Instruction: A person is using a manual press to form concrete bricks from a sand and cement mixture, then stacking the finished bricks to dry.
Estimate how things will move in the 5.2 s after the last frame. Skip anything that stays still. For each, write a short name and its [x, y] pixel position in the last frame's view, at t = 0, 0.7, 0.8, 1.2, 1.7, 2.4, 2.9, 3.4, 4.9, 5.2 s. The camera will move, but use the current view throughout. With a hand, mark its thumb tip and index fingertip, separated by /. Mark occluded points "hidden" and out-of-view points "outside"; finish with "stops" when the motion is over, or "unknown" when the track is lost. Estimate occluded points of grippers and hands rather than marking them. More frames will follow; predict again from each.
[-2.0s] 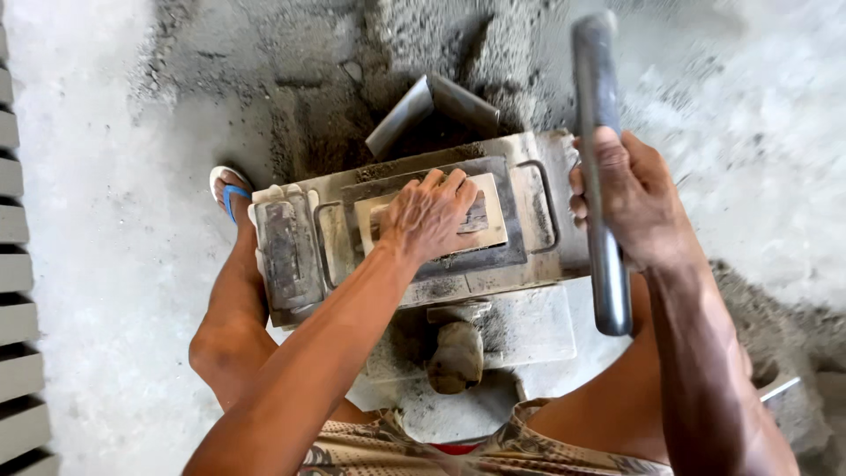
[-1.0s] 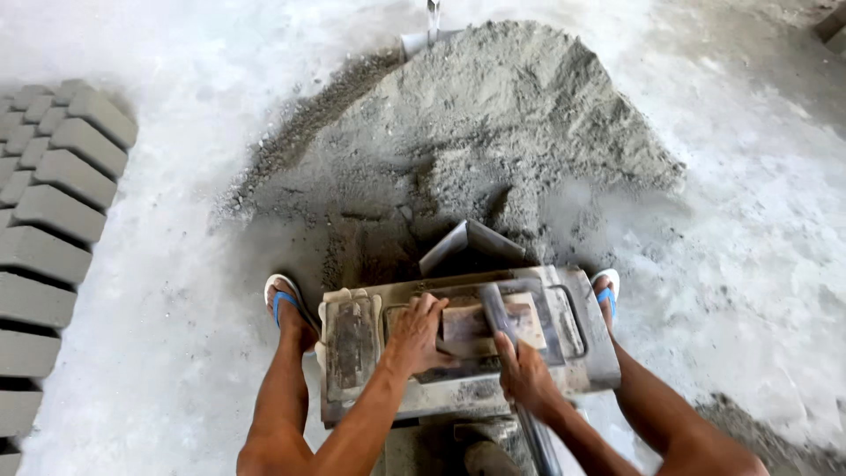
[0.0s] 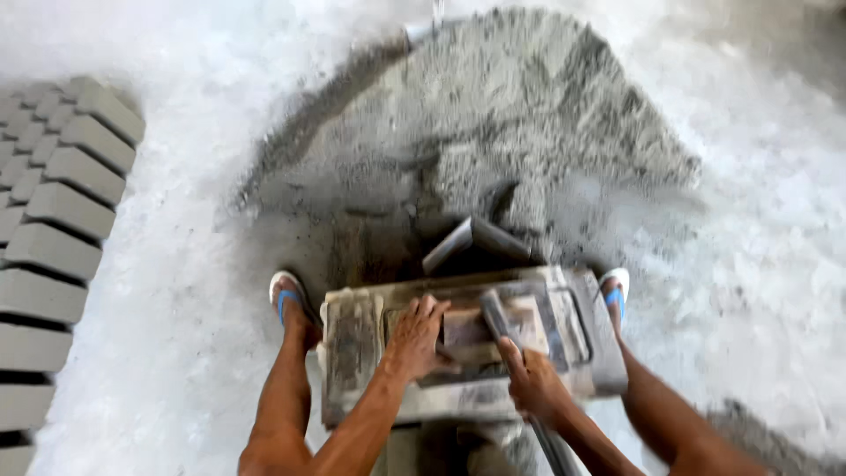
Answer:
metal pipe: [525, 383] [583, 324] [569, 324] [565, 318] stops
light wooden tamping block: [478, 332] [480, 328] [478, 335] [476, 308] [256, 446] outside stops
left hand: [458, 366]/[445, 299] [499, 344]/[491, 304] [498, 345]/[489, 306] [481, 333]/[476, 295] outside/[216, 452] [312, 371]/[297, 348] [536, 310]/[495, 279] outside [844, 424]/[788, 423] [816, 415]/[770, 412]
right hand: [511, 337]/[510, 365] [580, 312]/[584, 330] [572, 312]/[565, 314] [531, 320]/[505, 283] [248, 453]/[224, 427] [466, 319]/[461, 301] [624, 365]/[607, 330] outside outside outside/[799, 468]

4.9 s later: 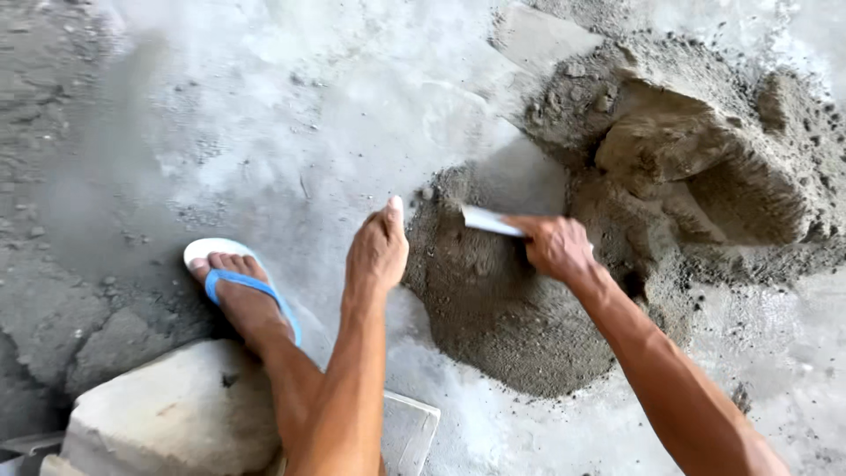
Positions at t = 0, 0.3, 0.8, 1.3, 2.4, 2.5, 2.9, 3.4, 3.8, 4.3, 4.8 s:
flat metal scraper: [518, 227] [501, 184] [674, 225] [709, 305] [571, 381] [590, 386] [383, 467] outside outside outside outside
left hand: [391, 198]/[397, 222] [369, 226]/[378, 234] [500, 227]/[494, 224] [579, 270]/[557, 260] [568, 344]/[563, 321] [558, 355]/[555, 325] outside outside outside outside outside
right hand: [529, 241]/[511, 225] [504, 206]/[482, 192] [647, 238]/[639, 223] [692, 325]/[690, 314] [563, 399]/[573, 400] [581, 406]/[595, 407] [424, 466]/outside outside outside outside outside

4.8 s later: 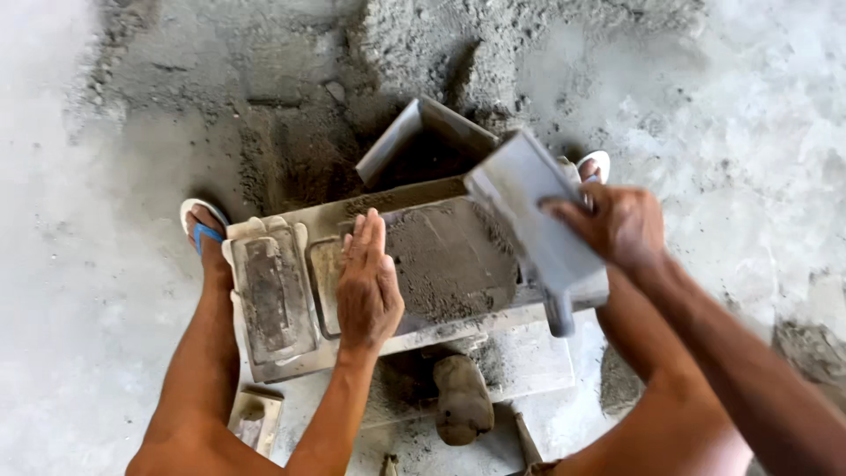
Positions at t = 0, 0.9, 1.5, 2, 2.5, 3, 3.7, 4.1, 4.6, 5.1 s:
dark press plate with handle: [271, 294] [271, 294] [271, 294] [271, 294] [271, 294] [271, 294] [271, 294] [271, 294] [246, 297] [431, 273]
flat metal scraper: [535, 212] [507, 246] [474, 208] [522, 242] [368, 263] outside [762, 464] hidden hidden hidden
left hand: [386, 254]/[382, 214] [377, 256]/[375, 217] [377, 252]/[377, 215] [385, 254]/[373, 220] [292, 247]/[316, 193] [809, 312]/[815, 294] [744, 304]/[743, 288] [323, 258]/[324, 242] [263, 284]/[226, 290] [442, 299]/[428, 260]
right hand: [544, 199]/[573, 190] [515, 253]/[559, 221] [506, 204]/[523, 179] [536, 247]/[546, 227] [396, 284]/[400, 267] outside [771, 322]/[764, 317] [375, 287]/[362, 270] [501, 272]/[502, 249] [551, 266]/[549, 263]

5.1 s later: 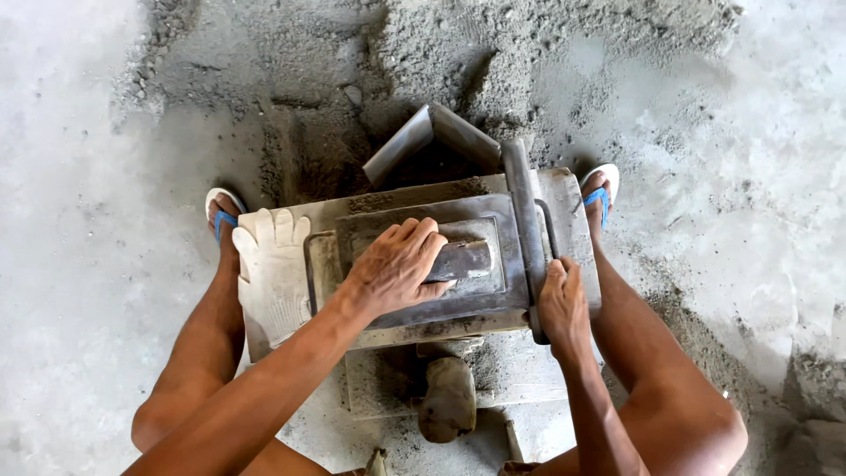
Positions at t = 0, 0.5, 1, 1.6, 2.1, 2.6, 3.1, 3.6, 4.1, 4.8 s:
metal pipe: [530, 241] [532, 262] [522, 310] [477, 323] [472, 318] [469, 323] [579, 304] [566, 250] [564, 243] [564, 243]
dark press plate with handle: [434, 260] [434, 257] [431, 281] [423, 264] [430, 256] [438, 256] [437, 263] [437, 263] [441, 267] [465, 438]
metal brick mold with handles: [431, 263] [431, 263] [431, 263] [431, 263] [431, 263] [431, 263] [431, 263] [438, 267] [443, 270] [465, 435]
left hand: [443, 286]/[432, 247] [449, 274]/[439, 236] [460, 301]/[433, 248] [410, 300]/[392, 229] [418, 300]/[394, 227] [408, 298]/[390, 227] [363, 240]/[335, 215] [324, 228]/[331, 254] [320, 284]/[333, 295] [344, 375]/[348, 401]
right hand: [550, 261]/[551, 260] [552, 297]/[561, 277] [502, 281]/[506, 298] [441, 267]/[450, 296] [446, 277]/[458, 319] [441, 282]/[451, 311] [559, 257]/[554, 296] [552, 229]/[565, 219] [515, 180]/[505, 189] [569, 376]/[527, 380]

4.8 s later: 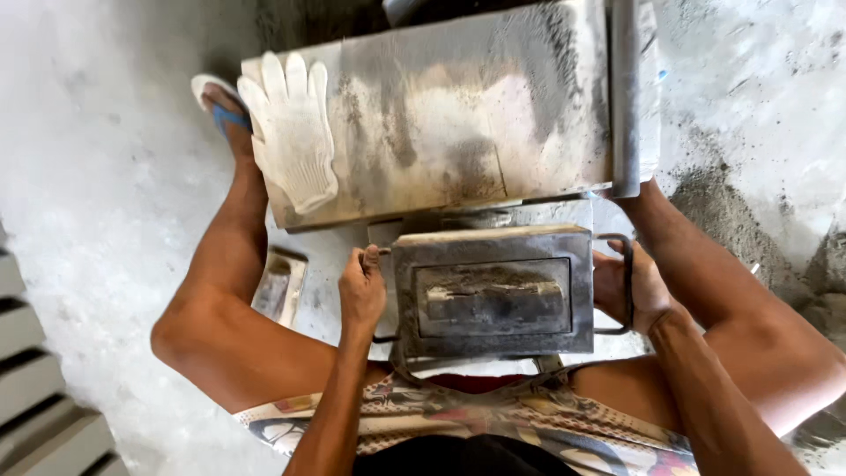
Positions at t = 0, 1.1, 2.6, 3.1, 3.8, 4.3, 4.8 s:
dark press plate with handle: [493, 299] [502, 293] [285, 136] [285, 136] hidden hidden hidden
metal brick mold with handles: [493, 296] [470, 263] [470, 263] [470, 263] hidden hidden hidden
left hand: [367, 240]/[372, 267] [482, 316]/[479, 276] [346, 235]/[371, 228] [370, 232]/[413, 245] unknown
right hand: [608, 238]/[558, 247] [526, 317]/[519, 282] [567, 213]/[560, 194] [568, 238]/[554, 232] unknown

